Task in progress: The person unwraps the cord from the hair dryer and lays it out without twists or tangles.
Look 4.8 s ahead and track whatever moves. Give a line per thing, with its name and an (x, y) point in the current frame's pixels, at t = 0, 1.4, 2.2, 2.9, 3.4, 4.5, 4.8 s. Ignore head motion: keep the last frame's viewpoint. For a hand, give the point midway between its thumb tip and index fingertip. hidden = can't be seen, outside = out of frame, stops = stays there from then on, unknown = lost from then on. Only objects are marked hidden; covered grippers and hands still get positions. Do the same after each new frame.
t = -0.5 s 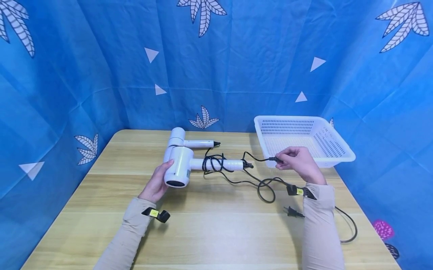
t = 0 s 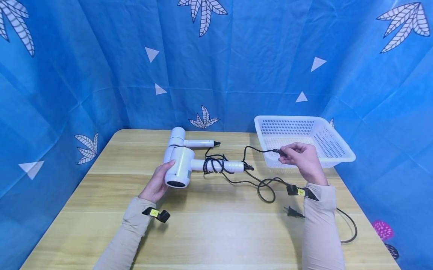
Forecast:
black power cord with plug: (240, 160) (237, 166) (237, 176) (237, 173) (238, 172) (245, 154) (248, 152)
right hand: (279, 150) (288, 155) (280, 168) (281, 166) (286, 159) (294, 133) (302, 132)

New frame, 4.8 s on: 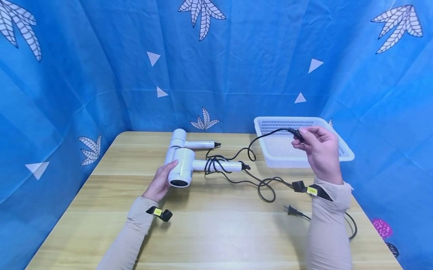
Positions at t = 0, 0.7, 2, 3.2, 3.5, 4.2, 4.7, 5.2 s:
black power cord with plug: (247, 151) (252, 168) (255, 173) (258, 160) (258, 157) (255, 151) (270, 139) (280, 160)
right hand: (299, 130) (312, 149) (308, 154) (303, 134) (307, 126) (346, 110) (401, 122) (421, 137)

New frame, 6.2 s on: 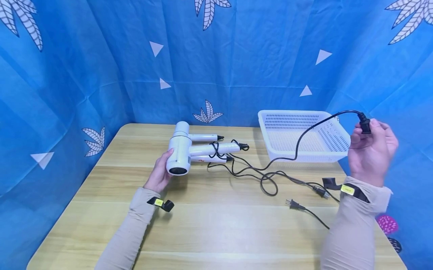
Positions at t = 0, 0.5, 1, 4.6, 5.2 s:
black power cord with plug: (277, 158) (272, 158) (269, 155) hidden (281, 160)
right hand: (370, 122) (345, 114) (324, 110) unknown

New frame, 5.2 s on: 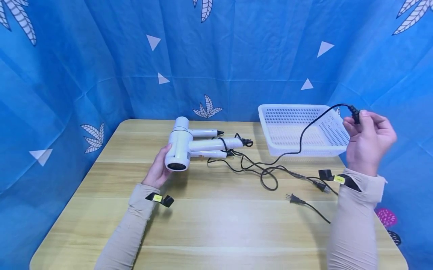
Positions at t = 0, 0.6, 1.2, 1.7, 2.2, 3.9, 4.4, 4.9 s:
white hair dryer: (185, 149) (188, 152) (189, 155) (190, 156) (191, 158) (186, 152) (185, 149) (183, 146)
black power cord with plug: (281, 155) (275, 153) (273, 156) (267, 146) (268, 141) hidden hidden (300, 159)
left hand: (171, 145) (174, 147) (175, 149) (176, 152) (179, 154) (173, 149) (171, 146) (168, 144)
right hand: (361, 111) (331, 106) (321, 104) (327, 96) (355, 86) unknown

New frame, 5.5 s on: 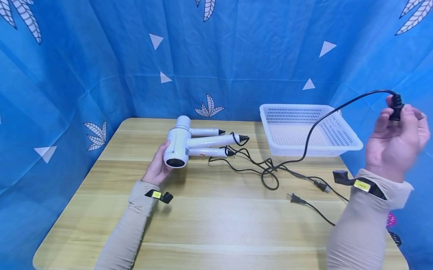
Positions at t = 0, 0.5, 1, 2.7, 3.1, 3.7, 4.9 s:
white hair dryer: (184, 146) (186, 150) (186, 156) (165, 167) (173, 174) (177, 176) (178, 176)
black power cord with plug: (298, 160) (288, 161) (287, 160) (293, 157) (300, 173) (289, 169) (288, 169)
left hand: (169, 142) (171, 145) (172, 150) (149, 164) (159, 170) (164, 173) (168, 172)
right hand: (405, 109) (366, 105) (361, 95) (415, 122) (410, 143) (365, 172) (355, 193)

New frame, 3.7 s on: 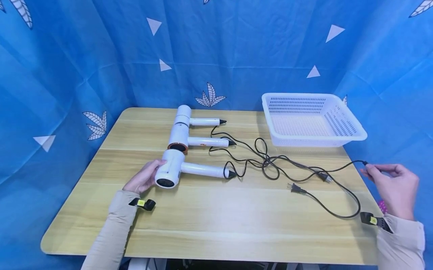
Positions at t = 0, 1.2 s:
right hand: (369, 165) (358, 186)

